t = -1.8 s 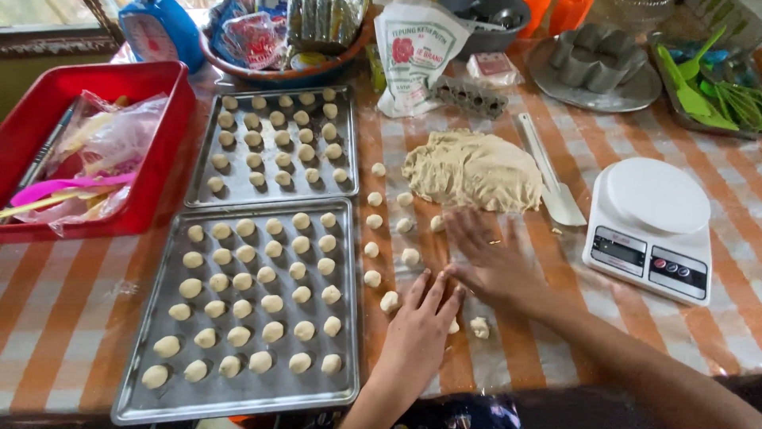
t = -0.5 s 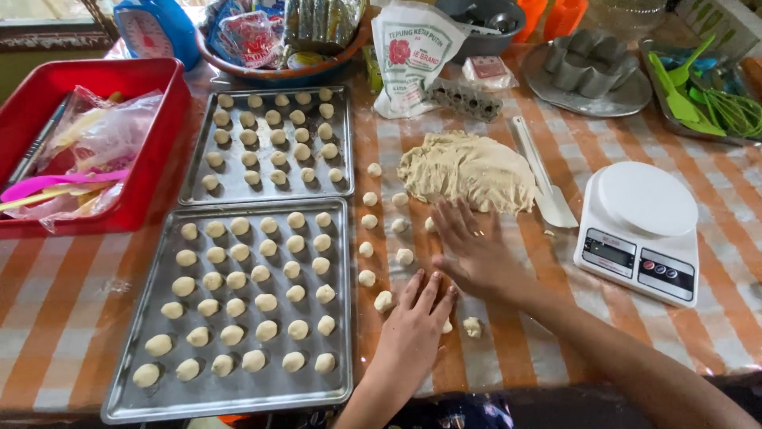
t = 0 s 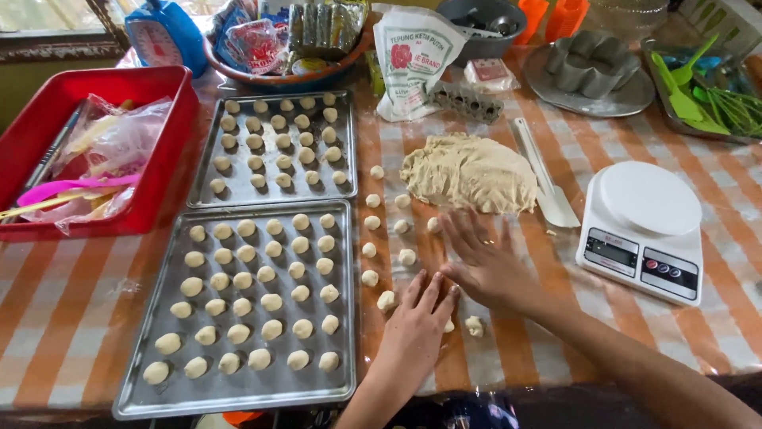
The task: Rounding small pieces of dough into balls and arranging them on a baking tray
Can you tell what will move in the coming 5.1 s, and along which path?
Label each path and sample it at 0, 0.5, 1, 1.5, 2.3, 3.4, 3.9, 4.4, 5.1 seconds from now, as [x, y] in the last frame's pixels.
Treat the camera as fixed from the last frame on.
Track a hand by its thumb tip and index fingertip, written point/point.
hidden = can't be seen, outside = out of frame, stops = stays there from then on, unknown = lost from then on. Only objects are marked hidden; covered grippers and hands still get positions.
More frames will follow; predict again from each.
right hand: [441, 265]/[444, 214] [452, 260]/[461, 206] [449, 248]/[463, 197] [443, 238]/[454, 188] [448, 271]/[449, 218] [441, 236]/[454, 184] [437, 243]/[450, 186] [430, 245]/[443, 193] [452, 255]/[469, 198]

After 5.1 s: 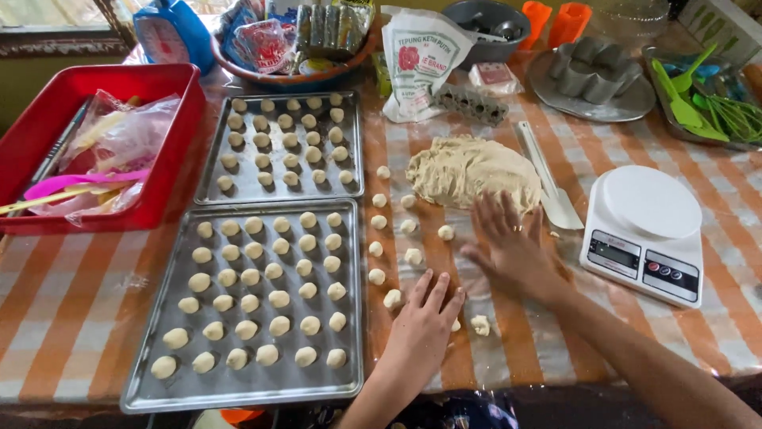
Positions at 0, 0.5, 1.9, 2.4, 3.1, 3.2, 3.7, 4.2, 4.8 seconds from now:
small dough ball: hidden hidden [538, 245] [526, 244] hidden hidden hidden [444, 257] [444, 257]
small dough ball: [480, 324] [480, 324] [480, 324] [480, 324] [480, 324] [480, 324] [480, 324] [490, 279] hidden
left hand: [434, 331]/[459, 292] [436, 331]/[460, 293] [442, 253]/[439, 245] [447, 226]/[450, 221] [461, 252]/[450, 251] [445, 256]/[439, 261] [441, 279]/[444, 270] [439, 333]/[450, 293] [426, 332]/[448, 297]
right hand: [458, 253]/[474, 197] [464, 251]/[476, 192] [553, 201]/[507, 213] [544, 204]/[509, 194] [545, 205]/[504, 194] [537, 210]/[499, 199] [479, 300]/[467, 289] [495, 300]/[475, 274] [464, 296]/[458, 251]

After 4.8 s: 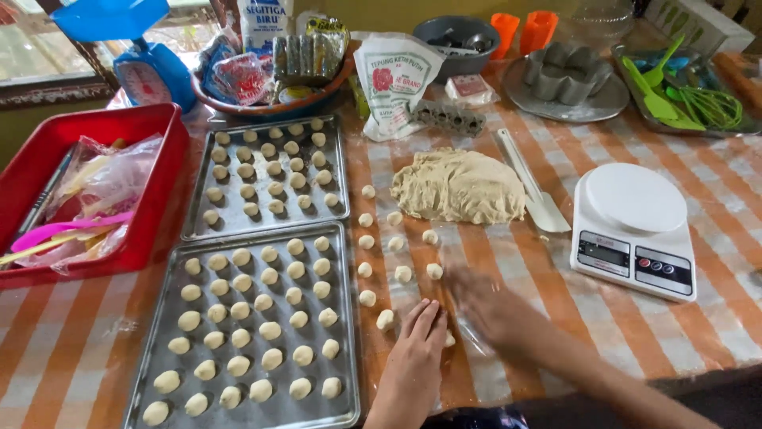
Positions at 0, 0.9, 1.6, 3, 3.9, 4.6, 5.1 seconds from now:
left hand: [425, 349]/[444, 312] [430, 350]/[445, 314] [436, 350]/[449, 315] [439, 351]/[449, 315] [440, 352]/[450, 316] [447, 355]/[451, 315] [456, 355]/[466, 338]
right hand: [458, 309]/[449, 264] [468, 302]/[459, 267] [465, 277]/[455, 267] [473, 313]/[459, 269] [467, 297]/[470, 246] [464, 253]/[465, 213] [457, 242]/[461, 203]

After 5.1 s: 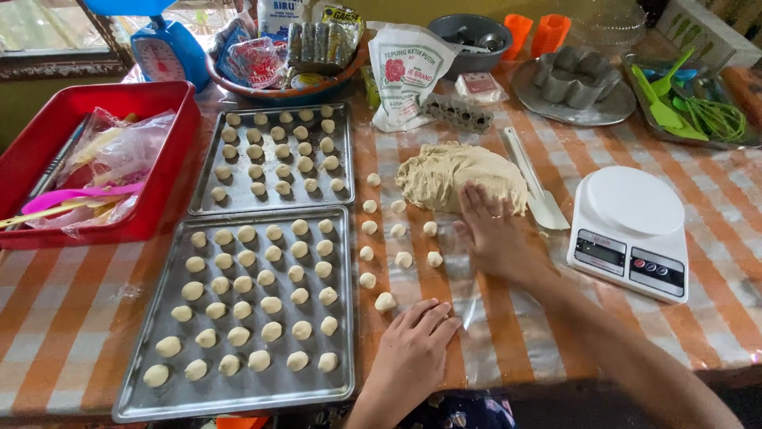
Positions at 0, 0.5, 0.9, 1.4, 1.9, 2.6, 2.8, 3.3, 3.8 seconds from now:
left hand: [446, 337]/[456, 321] [442, 337]/[456, 316] [444, 336]/[453, 319] [443, 334]/[452, 317] [443, 335]/[449, 314] [441, 327]/[446, 319] [435, 332]/[442, 319] [432, 336]/[445, 314] [446, 338]/[454, 305]
right hand: [454, 230]/[461, 192] [453, 230]/[457, 193] [465, 223]/[469, 188] [458, 236]/[458, 200] [507, 281]/[494, 275] [356, 165]/[353, 132] [371, 152]/[371, 156] [448, 339]/[434, 317] [462, 259]/[460, 230]

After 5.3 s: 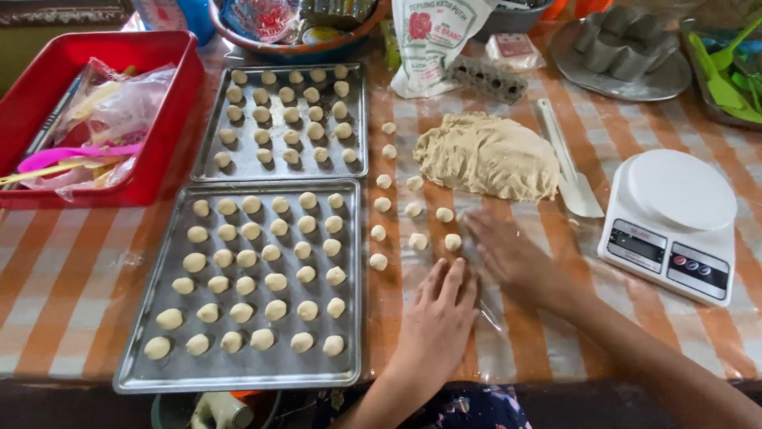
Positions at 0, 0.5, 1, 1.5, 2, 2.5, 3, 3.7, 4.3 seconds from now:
small dough ball: hidden hidden hidden [422, 289] hidden hidden hidden [441, 275] [441, 275]
left hand: [477, 311]/[473, 273] [473, 312]/[473, 278] [446, 316]/[467, 287] [399, 313]/[436, 305] [400, 289]/[415, 293] [404, 287]/[414, 289] [452, 279]/[444, 269] [424, 233]/[428, 237] [441, 217]/[444, 212]
right hand: [476, 248]/[466, 217] [482, 259]/[470, 219] [478, 235]/[476, 192] [477, 226]/[476, 184] [479, 217]/[484, 178] [484, 218]/[487, 180] [481, 220]/[477, 186] [491, 254]/[477, 229] [497, 267]/[481, 238]

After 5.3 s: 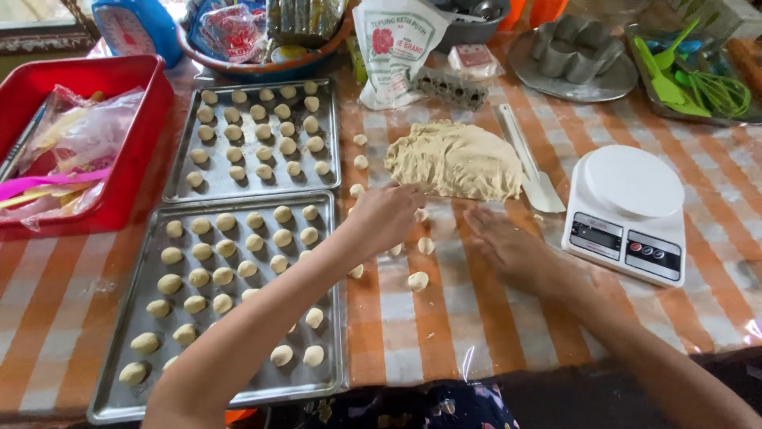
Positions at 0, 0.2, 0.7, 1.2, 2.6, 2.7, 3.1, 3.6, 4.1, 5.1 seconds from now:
left hand: [411, 215]/[416, 213] [426, 217]/[432, 215] [499, 278]/[490, 271] [442, 276]/[440, 281] [391, 350]/[437, 310] [386, 349]/[442, 302] [415, 306]/[433, 278] [391, 195]/[389, 193] [381, 158]/[385, 141] [416, 353]/[437, 323]
right hand: [476, 251]/[461, 223] [451, 264]/[439, 225] [527, 192]/[488, 196] [522, 193]/[491, 204] [450, 250]/[451, 216] [450, 267]/[441, 231] [457, 265]/[442, 237] [452, 257]/[438, 238] [470, 257]/[457, 239] [450, 266]/[436, 231]

